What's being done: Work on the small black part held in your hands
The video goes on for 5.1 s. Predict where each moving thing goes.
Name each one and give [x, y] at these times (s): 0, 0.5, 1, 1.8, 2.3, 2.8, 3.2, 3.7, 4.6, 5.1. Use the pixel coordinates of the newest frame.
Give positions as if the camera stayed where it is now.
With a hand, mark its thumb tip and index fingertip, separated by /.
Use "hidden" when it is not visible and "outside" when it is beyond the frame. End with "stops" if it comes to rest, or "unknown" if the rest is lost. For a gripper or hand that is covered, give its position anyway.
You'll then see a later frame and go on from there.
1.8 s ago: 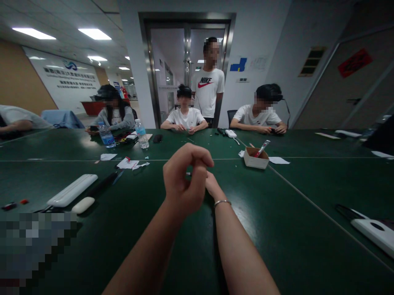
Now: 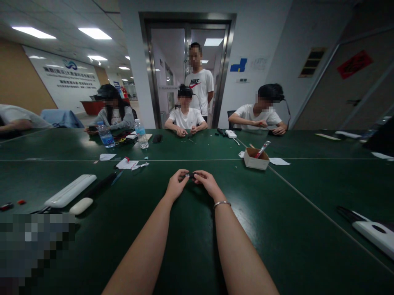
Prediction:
left hand: [188, 177]/[188, 172] [189, 176]/[190, 173] [188, 177]/[189, 172] [189, 176]/[189, 174] [189, 178]/[189, 175] [188, 176]/[189, 174] [188, 176]/[188, 172] [189, 176]/[189, 174] [187, 174]/[187, 179] [181, 170]/[183, 177]

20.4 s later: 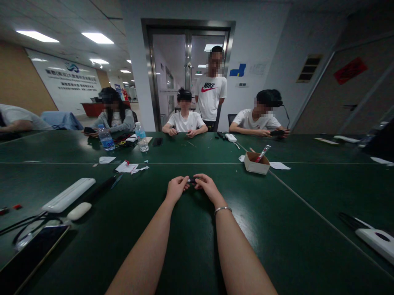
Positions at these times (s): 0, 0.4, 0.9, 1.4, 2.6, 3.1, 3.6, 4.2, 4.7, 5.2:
left hand: [189, 177]/[189, 182] [190, 179]/[189, 174] [189, 178]/[189, 181] [185, 175]/[186, 179] [187, 176]/[187, 182] [187, 175]/[187, 183] [189, 178]/[189, 179] [188, 178]/[188, 175] stops

